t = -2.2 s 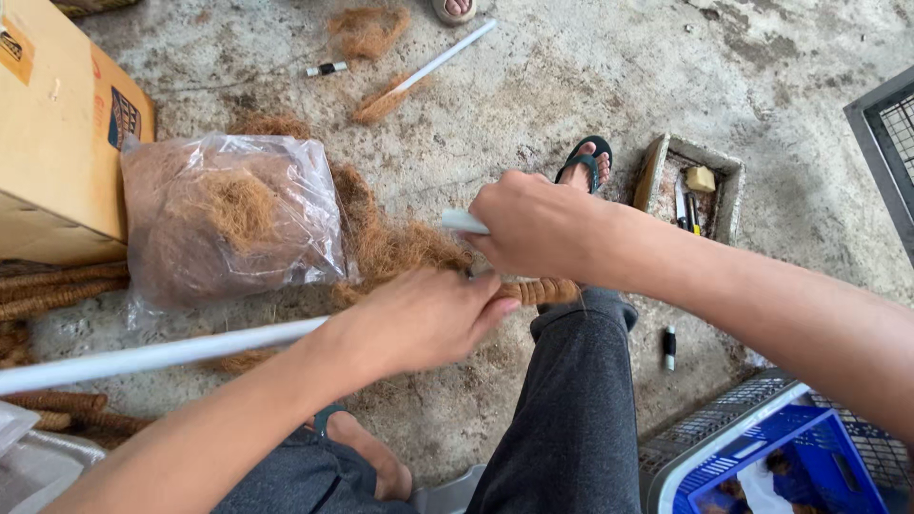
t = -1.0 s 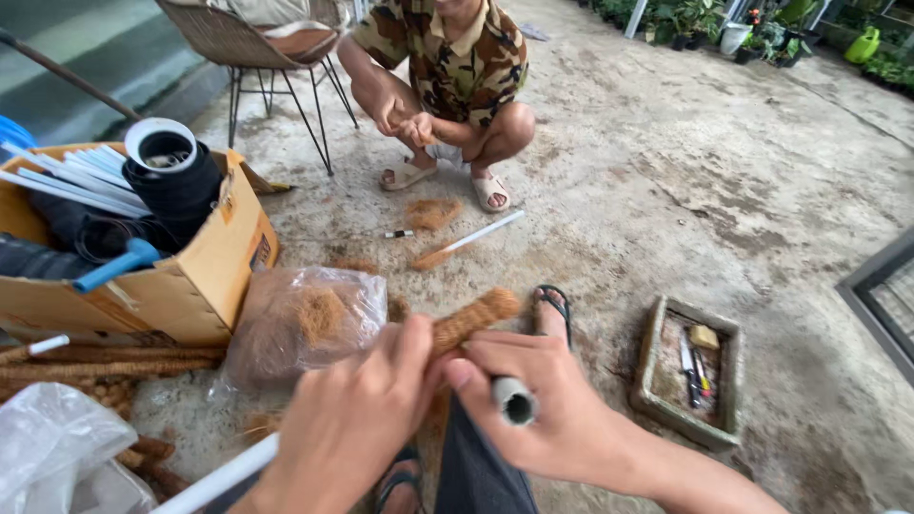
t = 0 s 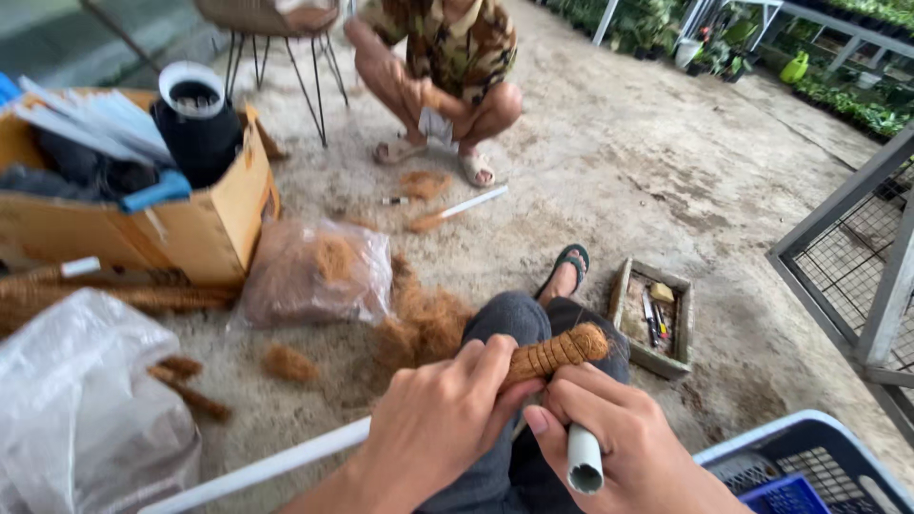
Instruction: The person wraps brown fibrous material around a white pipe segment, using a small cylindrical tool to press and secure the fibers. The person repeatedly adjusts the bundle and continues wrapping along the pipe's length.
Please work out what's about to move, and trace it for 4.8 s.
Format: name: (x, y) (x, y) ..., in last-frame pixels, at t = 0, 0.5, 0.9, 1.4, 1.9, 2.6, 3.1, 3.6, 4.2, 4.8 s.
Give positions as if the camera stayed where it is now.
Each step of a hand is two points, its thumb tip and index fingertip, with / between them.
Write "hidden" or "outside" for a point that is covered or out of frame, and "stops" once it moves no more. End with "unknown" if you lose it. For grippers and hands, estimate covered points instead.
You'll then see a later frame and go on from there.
white pipe wrapped in brown coir fiber: (523, 364) (466, 275) (500, 249) (520, 247) (512, 257) (525, 262) (526, 273) (528, 264) (523, 256) (519, 257)
short grey tube with black thread: (583, 450) (533, 315) (572, 256) (575, 234) (559, 243) (592, 234) (586, 266) (587, 268) (560, 243) (571, 247)
left hand: (530, 384)/(496, 360) (478, 287)/(450, 263) (504, 251)/(493, 246) (511, 235)/(526, 261) (504, 227)/(528, 263) (537, 260)/(531, 262) (540, 273)/(536, 273) (533, 262)/(542, 275) (522, 253)/(527, 269) (510, 251)/(517, 272)
right hand: (536, 416)/(562, 433) (488, 295)/(511, 316) (536, 247)/(538, 275) (551, 233)/(555, 253) (534, 240)/(526, 243) (562, 227)/(554, 235) (557, 267)/(578, 282) (548, 275)/(572, 276) (530, 243)/(529, 243) (546, 243)/(557, 265)

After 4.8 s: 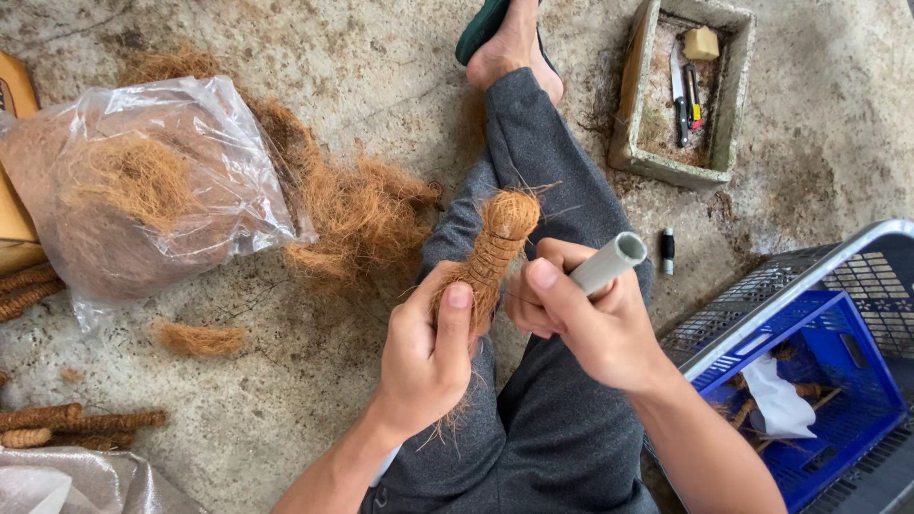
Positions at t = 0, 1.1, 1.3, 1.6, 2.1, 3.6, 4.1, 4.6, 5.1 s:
white pipe wrapped in brown coir fiber: (483, 280) (449, 292) (447, 293) (440, 292) (446, 309) (392, 388) (531, 329) (552, 311) (531, 311)
short grey tube with black thread: (597, 271) (578, 269) (588, 267) (545, 316) (596, 294) (516, 360) (618, 414) (616, 353) (631, 432)
left hand: (461, 287)/(482, 300) (426, 279)/(473, 308) (420, 278)/(469, 306) (409, 266)/(458, 295) (423, 266)/(475, 315) (550, 350)/(519, 339) (544, 347)/(533, 312) (549, 329)/(562, 331) (552, 316)/(539, 285)
right hand: (540, 268)/(566, 309) (552, 247)/(538, 297) (564, 252)/(557, 312) (521, 308)/(547, 393) (551, 290)/(538, 291) (512, 356)/(542, 343) (565, 353)/(598, 385) (580, 316)/(590, 338) (573, 364)/(614, 394)

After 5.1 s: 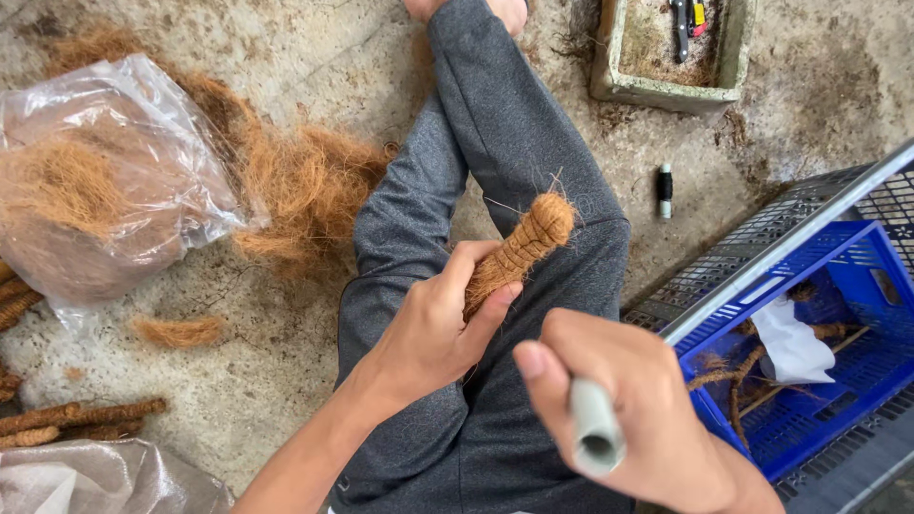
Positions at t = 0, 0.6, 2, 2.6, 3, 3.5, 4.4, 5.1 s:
white pipe wrapped in brown coir fiber: (488, 280) (459, 355) (552, 255) (546, 252) (516, 340) (486, 351) (342, 376) (542, 231)
short grey tube with black thread: (593, 420) (635, 375) (557, 343) outside (687, 456) (677, 236) (494, 296) outside
left hand: (511, 284)/(498, 247) (476, 379)/(474, 322) (523, 284)/(512, 248) (547, 271)/(503, 231) (552, 385)/(527, 311) (483, 387)/(521, 354) (523, 399)/(516, 351) (538, 261)/(464, 185)
right hand: (526, 343)/(575, 376) (556, 344)/(584, 379) (535, 345)/(560, 334) (484, 441)/(543, 477) (622, 395)/(662, 414) (610, 240)/(617, 298) (488, 319)/(524, 311) (489, 440)/(548, 490)

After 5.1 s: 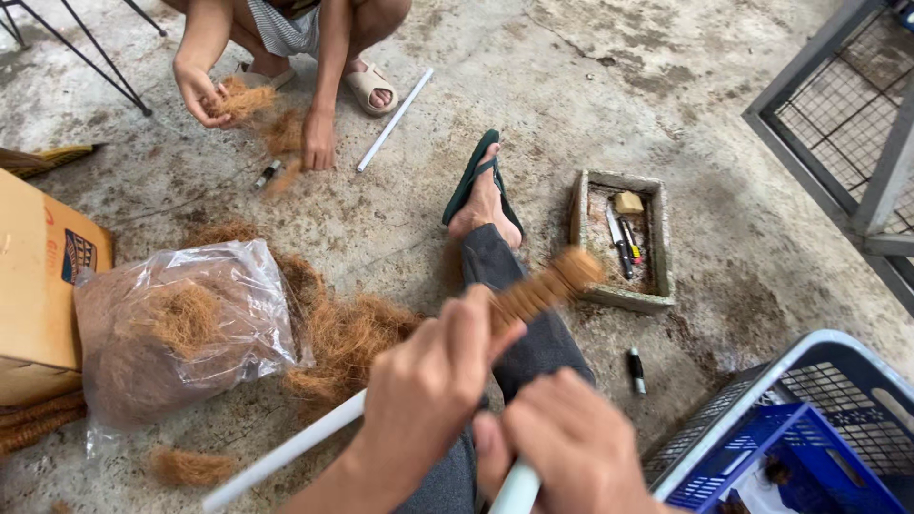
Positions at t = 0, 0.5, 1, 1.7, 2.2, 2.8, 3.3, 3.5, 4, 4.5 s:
white pipe wrapped in brown coir fiber: (508, 306) (464, 333) (463, 354) (534, 410) (499, 335) (463, 357) (503, 344) (458, 321) (434, 343) (408, 382)
short grey tube with black thread: (520, 485) (606, 439) (556, 319) (469, 375) (509, 415) (630, 384) (492, 456) (498, 463) (559, 490) (552, 447)
left hand: (509, 324)/(475, 282) (489, 344)/(473, 317) (452, 356)/(484, 379) (524, 429)/(509, 428) (494, 357)/(478, 332) (461, 366)/(478, 355) (508, 364)/(485, 340) (470, 332)/(455, 313) (443, 357)/(422, 329) (407, 406)/(422, 385)
right hand: (484, 398)/(515, 433) (539, 384)/(588, 423) (525, 327)/(555, 369) (481, 388)/(498, 381) (485, 383)/(513, 395) (566, 366)/(582, 422) (471, 436)/(503, 453) (464, 427)/(504, 449) (513, 435)/(559, 462) (493, 416)/(536, 450)

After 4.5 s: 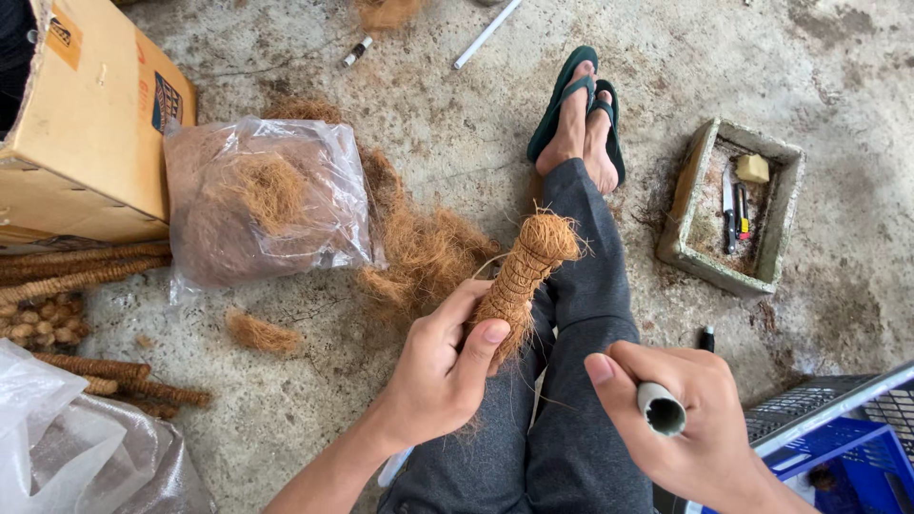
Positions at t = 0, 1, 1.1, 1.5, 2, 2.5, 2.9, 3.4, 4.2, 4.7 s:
white pipe wrapped in brown coir fiber: (503, 303) (529, 300) (547, 295) (576, 271) (595, 213) (566, 266) (553, 296) (588, 397) (586, 315) (584, 319)
short grey tube with black thread: (657, 405) hidden hidden hidden (626, 439) (755, 379) (667, 250) (551, 292) (632, 413) (657, 391)
left hand: (502, 327)/(512, 309) (539, 318)/(517, 282) (548, 317)/(526, 284) (565, 297)/(548, 254) (605, 244)/(588, 202) (588, 287)/(575, 272) (554, 308)/(571, 323) (594, 422)/(586, 394) (574, 331)/(564, 299) (594, 334)/(581, 305)
right hand: (594, 358)/(634, 403) (594, 311)/(613, 319) (584, 311)/(607, 320) (508, 344)/(530, 352) (622, 368)/(656, 422) (680, 329)/(676, 368) (622, 254)/(630, 287) (528, 308)/(558, 323) (590, 358)/(596, 372) (604, 341)/(612, 357)

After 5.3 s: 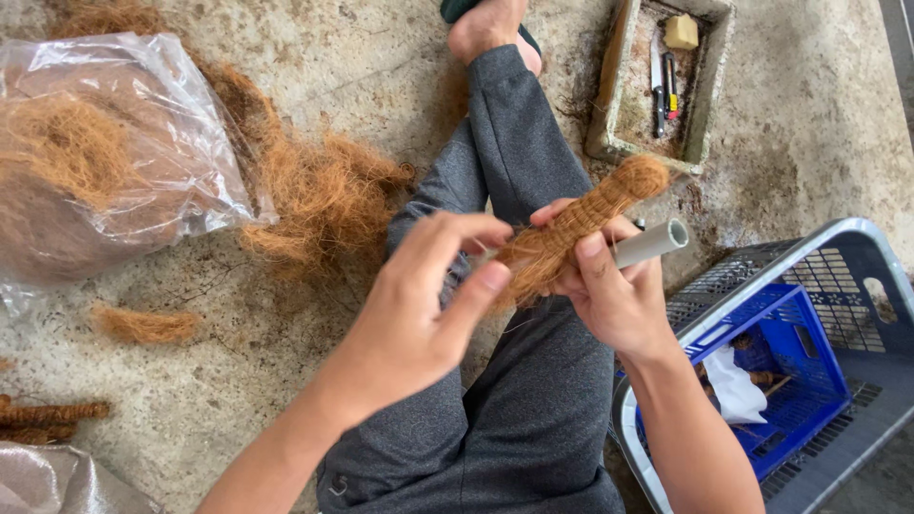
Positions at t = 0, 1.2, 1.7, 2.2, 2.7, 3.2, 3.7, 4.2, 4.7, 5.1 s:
white pipe wrapped in brown coir fiber: (531, 263) (504, 253) (503, 248) (495, 281) (487, 276) (491, 269) (478, 268) (454, 264) (485, 269) (472, 283)
short grey tube with black thread: (640, 247) (598, 251) (597, 229) (614, 241) (606, 259) (612, 245) (600, 257) (564, 276) (596, 263) (599, 283)
left hand: (515, 272)/(504, 226) (505, 274)/(551, 270) (522, 273)/(515, 294) (495, 265)/(518, 277) (518, 305)/(515, 281) (521, 300)/(500, 229) (491, 289)/(530, 247) (484, 279)/(501, 261) (488, 292)/(509, 276) (497, 298)/(499, 262)
right hand: (591, 233)/(547, 214) (533, 251)/(545, 269) (543, 231)/(553, 260) (556, 227)/(549, 247) (544, 268)/(532, 241) (534, 246)/(514, 220) (520, 260)/(499, 235) (506, 266)/(511, 263) (531, 264)/(518, 243) (529, 281)/(525, 253)

